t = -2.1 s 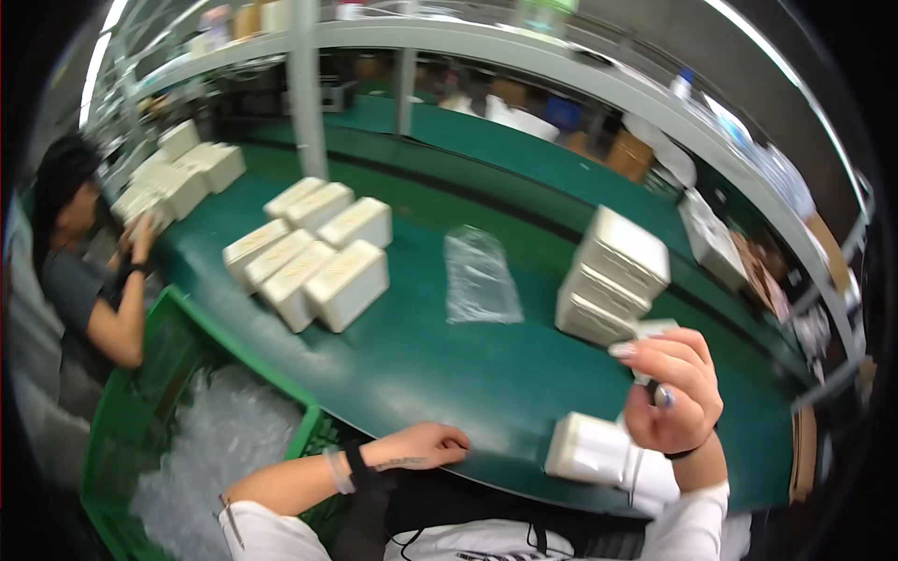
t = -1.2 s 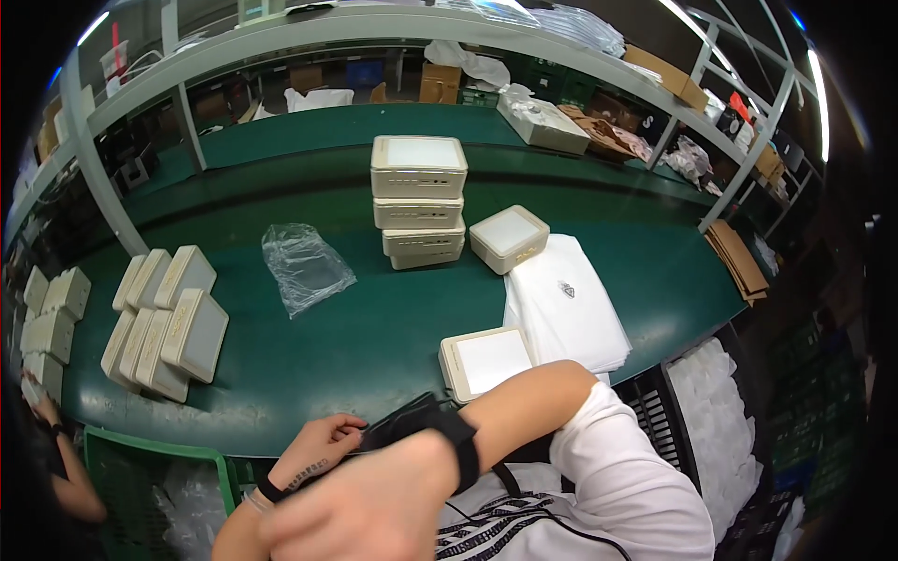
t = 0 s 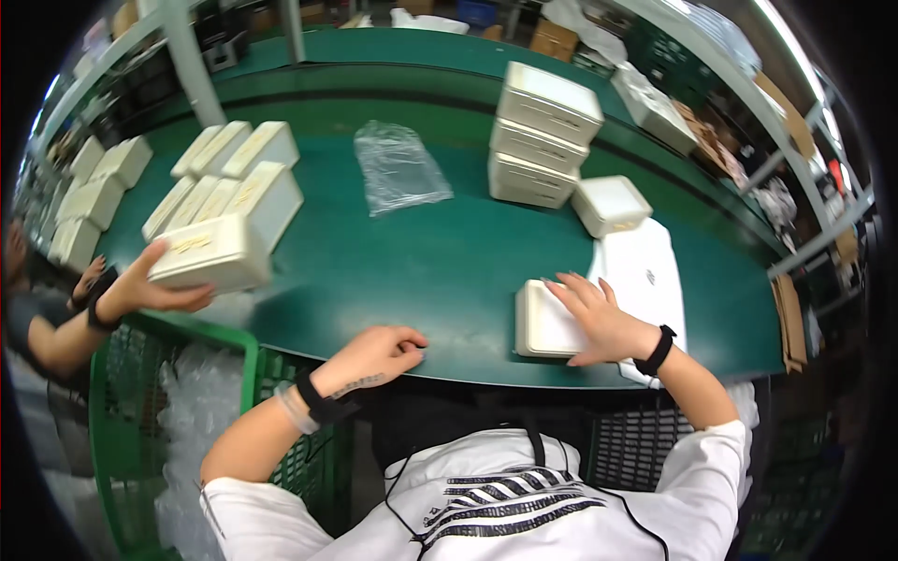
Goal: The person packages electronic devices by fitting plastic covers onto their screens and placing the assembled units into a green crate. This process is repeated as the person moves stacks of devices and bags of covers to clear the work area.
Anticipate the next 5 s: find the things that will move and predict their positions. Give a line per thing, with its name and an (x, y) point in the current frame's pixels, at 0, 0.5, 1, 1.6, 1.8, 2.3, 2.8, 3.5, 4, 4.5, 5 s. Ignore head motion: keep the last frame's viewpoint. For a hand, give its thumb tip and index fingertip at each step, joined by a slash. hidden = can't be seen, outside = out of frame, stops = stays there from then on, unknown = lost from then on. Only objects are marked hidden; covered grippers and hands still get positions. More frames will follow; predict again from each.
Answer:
cream electronic device: (556, 318) (463, 297) (480, 299) stops
clear plastic bag: (398, 168) (398, 168) (403, 163) (401, 197) (448, 250) (449, 324) (481, 346) (194, 390) hidden hidden hidden
clear plastic screen cover: hidden hidden hidden (397, 206) (448, 257) (480, 251) (499, 320) (505, 284) (462, 323) (451, 331) (504, 291)
clear plastic screen cover: hidden hidden hidden (401, 218) (449, 270) (488, 270) (540, 315) (517, 271) (443, 329) (432, 340) (381, 336)
left hand: (418, 355)/(419, 342) (426, 398)/(411, 392) (426, 388)/(421, 369) (373, 308)/(403, 295) (402, 323)/(423, 308) (415, 357)/(442, 332) (455, 350)/(460, 340) (178, 407)/(172, 404) (395, 422)/(337, 210) (387, 417)/(365, 224) (407, 387)/(386, 244)
right hand: (578, 362)/(553, 284) (487, 340)/(462, 254) (403, 185)/(443, 170) (426, 262)/(409, 252) (459, 321)/(456, 278) (521, 340)/(430, 274) (543, 337)/(552, 282) (572, 281)/(575, 253) (519, 314)/(517, 269) (485, 426)/(518, 280) (516, 370)/(556, 266)

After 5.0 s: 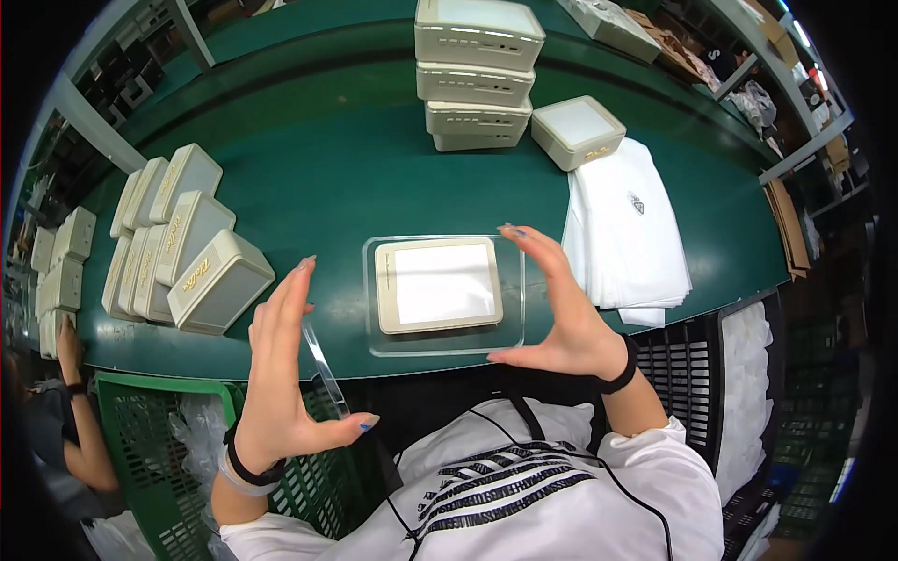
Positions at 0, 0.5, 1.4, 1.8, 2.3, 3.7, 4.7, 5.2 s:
cream electronic device: (439, 285) (439, 285) (439, 285) (439, 285) (433, 286) outside stops
clear plastic screen cover: (445, 295) (443, 286) (439, 289) (440, 289) (435, 287) outside stops
clear plastic screen cover: (326, 370) (368, 384) (369, 370) (364, 370) (298, 341) (284, 330) (388, 277) (382, 280)
left hand: (372, 412)/(302, 265) (416, 400)/(380, 287) (404, 401)/(379, 285) (404, 391)/(381, 287) (210, 286)/(333, 221) (173, 358)/(270, 210) (341, 431)/(342, 365) (416, 421)/(403, 357)
right hand: (496, 353)/(517, 230) (488, 337)/(485, 233) (494, 346)/(489, 235) (500, 345)/(488, 243) (466, 339)/(423, 258) (411, 263)/(318, 325) (416, 359)/(474, 226) (410, 358)/(428, 262)

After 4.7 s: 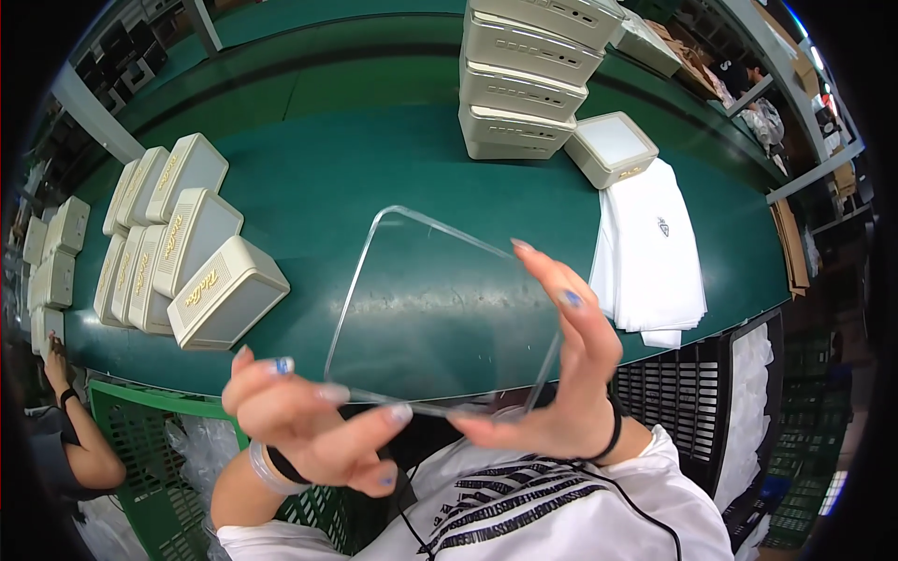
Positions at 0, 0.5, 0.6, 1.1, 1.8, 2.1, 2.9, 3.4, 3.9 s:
clear plastic screen cover: (446, 314) (435, 312) (437, 309) (463, 300) (583, 285) (518, 308) (474, 293) (482, 295) (440, 236)
cream electronic device: (227, 293) (227, 293) (227, 293) (226, 292) (476, 309) (481, 297) (476, 299) (478, 303) (437, 245)
left hand: (393, 483)/(391, 411) (468, 463)/(452, 396) (444, 449)/(427, 406) (212, 315)/(183, 267) (462, 274)/(453, 264) (401, 247)/(396, 233) (437, 366)/(409, 262) (436, 371)/(409, 265) (398, 305)/(371, 221)
right hand: (463, 396)/(565, 273) (455, 394)/(507, 308) (458, 388)/(510, 298) (489, 367)/(578, 241) (592, 354)/(659, 236) (545, 357)/(556, 243) (520, 350)/(489, 237) (517, 344)/(479, 251) (460, 284)/(440, 201)

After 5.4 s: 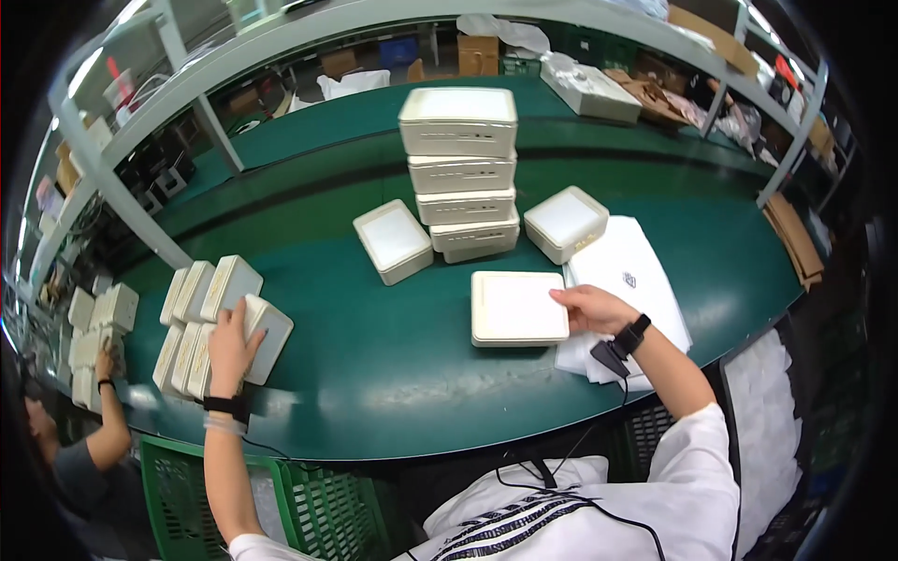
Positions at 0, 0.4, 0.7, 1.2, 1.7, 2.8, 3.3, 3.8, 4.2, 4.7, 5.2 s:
clear plastic screen cover: (391, 234) (391, 234) (391, 234) (391, 234) (391, 234) (391, 234) (391, 234) (390, 233) (362, 232) (340, 245) (342, 241)
cream electronic device: (393, 241) (393, 241) (393, 241) (393, 241) (393, 241) (393, 241) (393, 241) (394, 240) (364, 239) (343, 251) (346, 249)
cream electronic device: (261, 338) (392, 354) (436, 361) (411, 350) (418, 308) stops
cream electronic device: (201, 360) (201, 360) (201, 360) (227, 361) (441, 416) (531, 370) stops
cream electronic device: (184, 358) (184, 358) (184, 358) (184, 358) (184, 358) (284, 378) (440, 404) stops
cream electronic device: (232, 285) (232, 285) (232, 285) (232, 285) (232, 285) (232, 285) (232, 285) (232, 285) (232, 285) (232, 285) (245, 311)
left hand: (262, 333)/(238, 301) (390, 330)/(394, 314) (388, 330)/(380, 304) (230, 384)/(206, 342) (411, 414)/(408, 376) (268, 393)/(257, 351) (427, 392)/(420, 363) (416, 213)/(365, 205) (386, 234)/(341, 207) (337, 238)/(298, 217) (237, 321)/(223, 301)
right hand: (552, 290)/(542, 306) (551, 279)/(544, 280) (587, 316)/(576, 292) (447, 373)/(391, 328) (529, 442)/(489, 361) (564, 410)/(527, 350) (572, 418)/(541, 368) (560, 428)/(535, 379) (562, 429)/(536, 381) (563, 428)/(539, 380) (561, 421)/(536, 375)

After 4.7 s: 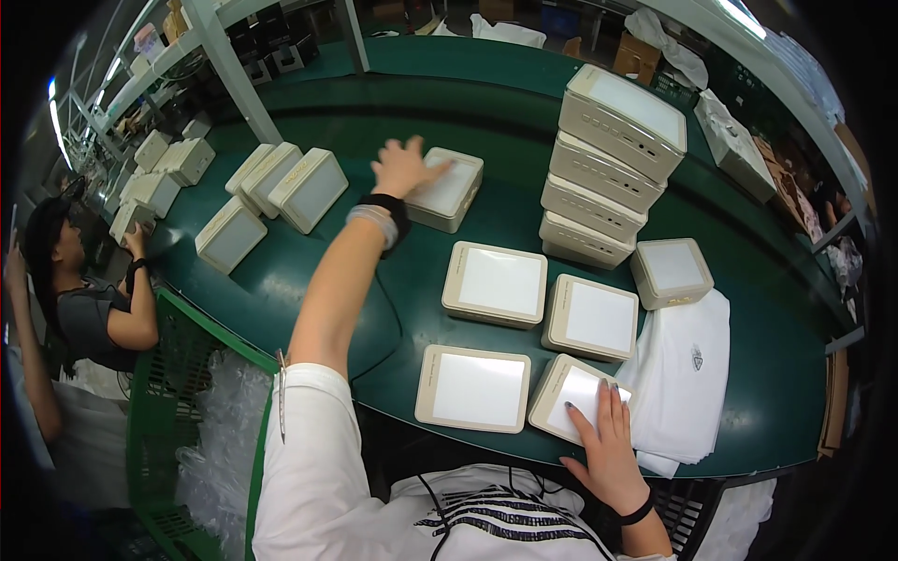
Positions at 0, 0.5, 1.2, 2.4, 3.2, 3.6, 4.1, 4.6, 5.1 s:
cream electronic device: (309, 189) (314, 210) (403, 289) stops
left hand: (440, 174)/(408, 138) (304, 215)/(298, 190) (320, 247)/(324, 225) (354, 414)/(335, 380) (319, 377)/(316, 373) (237, 447)/(207, 419) (299, 348)/(298, 348) (278, 379)/(271, 377) (243, 409)/(219, 393)
right hand: (567, 463)/(573, 409) (568, 455)/(573, 402) (587, 449)/(583, 394) (494, 459)/(482, 404) (493, 477)/(481, 413) (477, 453)/(461, 396) (480, 457)/(467, 398) stops

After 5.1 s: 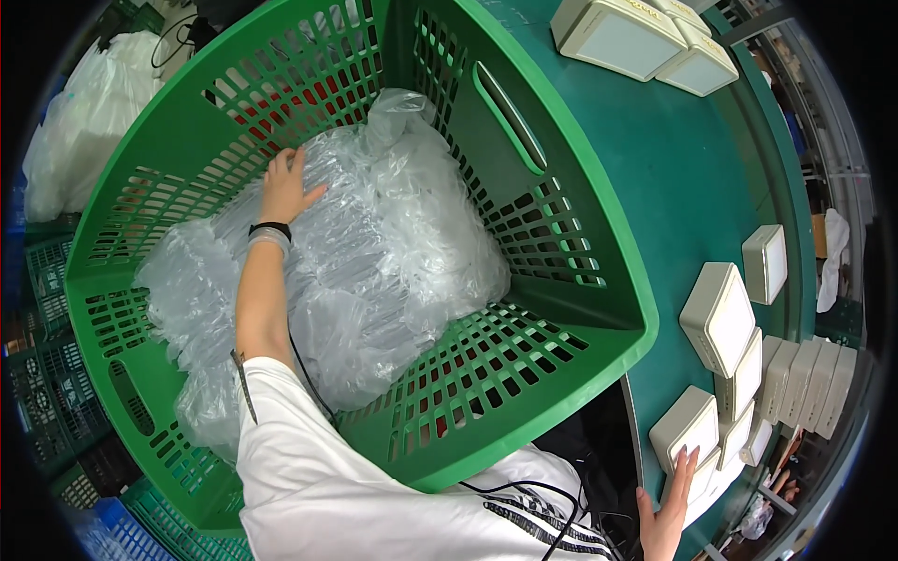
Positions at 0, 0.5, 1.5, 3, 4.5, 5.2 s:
left hand: (320, 188)/(301, 147) (309, 190)/(298, 152) (309, 196)/(304, 150) (363, 202)/(346, 184) (321, 176)/(338, 157) (303, 199)/(295, 144)
right hand: (645, 488)/(688, 448) (641, 487)/(688, 448) (634, 484)/(689, 446) (638, 488)/(690, 445) (630, 483)/(684, 447) (634, 473)/(687, 445)

